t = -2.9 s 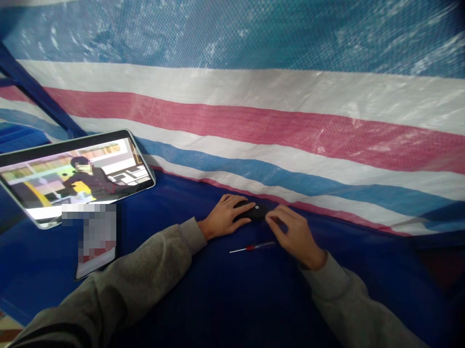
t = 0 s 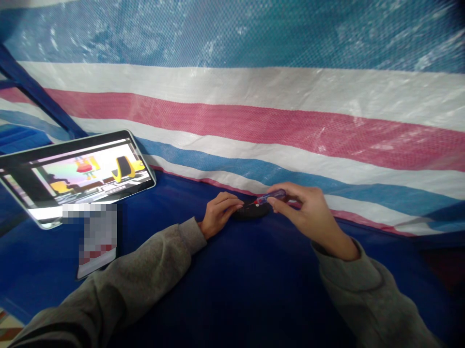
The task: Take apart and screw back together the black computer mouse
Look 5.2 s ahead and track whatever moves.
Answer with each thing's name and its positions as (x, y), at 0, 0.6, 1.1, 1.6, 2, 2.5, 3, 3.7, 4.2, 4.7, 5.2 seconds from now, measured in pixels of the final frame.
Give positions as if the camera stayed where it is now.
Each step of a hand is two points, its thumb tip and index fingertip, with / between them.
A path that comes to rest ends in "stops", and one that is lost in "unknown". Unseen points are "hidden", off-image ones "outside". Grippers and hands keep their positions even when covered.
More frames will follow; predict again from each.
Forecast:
small purple and red screwdriver: (266, 198) (265, 197) (267, 194) (266, 196) (267, 199) (267, 204) (271, 202) (286, 196) (286, 197) (285, 196) (283, 199)
left hand: (240, 206)/(244, 205) (242, 205)/(243, 202) (241, 203)/(241, 201) (240, 203)/(241, 201) (242, 208)/(245, 206) (245, 215)/(250, 211) (250, 221)/(252, 201) (246, 217)/(259, 211) stops
right hand: (270, 199)/(267, 196) (269, 199)/(265, 194) (273, 195)/(269, 191) (270, 197)/(268, 193) (269, 198)/(267, 197) (266, 202)/(264, 205) (273, 199)/(271, 202) (287, 190)/(287, 195) (287, 191)/(285, 195) (281, 190)/(282, 196) (283, 192)/(273, 188)

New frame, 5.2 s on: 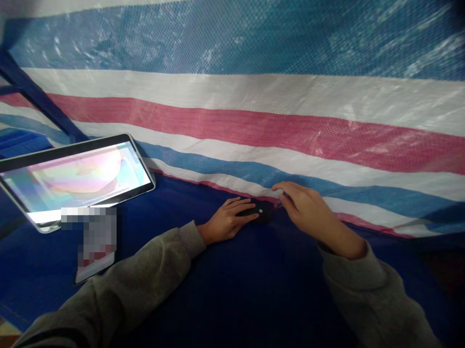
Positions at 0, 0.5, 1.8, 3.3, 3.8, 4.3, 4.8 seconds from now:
right hand: (281, 194)/(271, 190) (277, 190)/(279, 197) (277, 191)/(278, 195) (276, 190)/(265, 184) (295, 180)/(271, 190) (291, 189)/(282, 190) (282, 196)/(288, 191)

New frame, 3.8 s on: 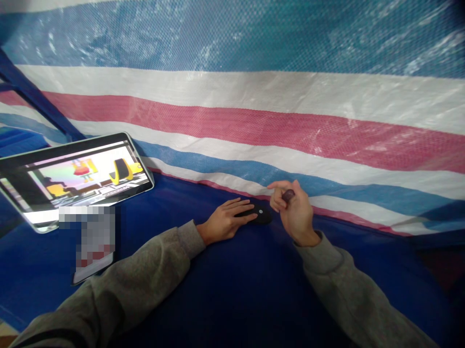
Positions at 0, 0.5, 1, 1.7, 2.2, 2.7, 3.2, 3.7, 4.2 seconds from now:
right hand: (294, 179)/(270, 189) (290, 188)/(281, 189) (281, 195)/(287, 190) (285, 198)/(282, 187) (283, 200)/(281, 188) (284, 198)/(279, 187) (282, 196)/(279, 187) stops

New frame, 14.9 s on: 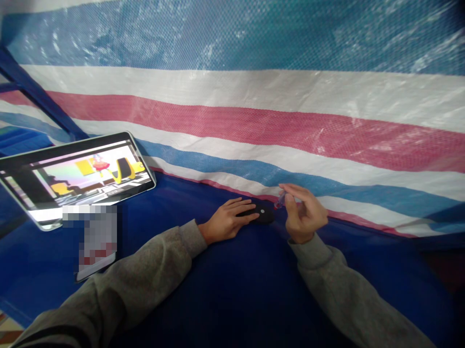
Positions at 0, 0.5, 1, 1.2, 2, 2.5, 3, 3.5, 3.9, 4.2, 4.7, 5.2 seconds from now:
right hand: (287, 197)/(284, 189) (290, 197)/(284, 190) (285, 195)/(283, 189) (284, 195)/(283, 188) (284, 193)/(284, 189) (278, 192)/(281, 195) (286, 186)/(277, 186) (271, 195)/(274, 194) (275, 194)/(276, 194) (275, 195)/(274, 188) (275, 192)/(273, 184) (277, 189)/(278, 184)

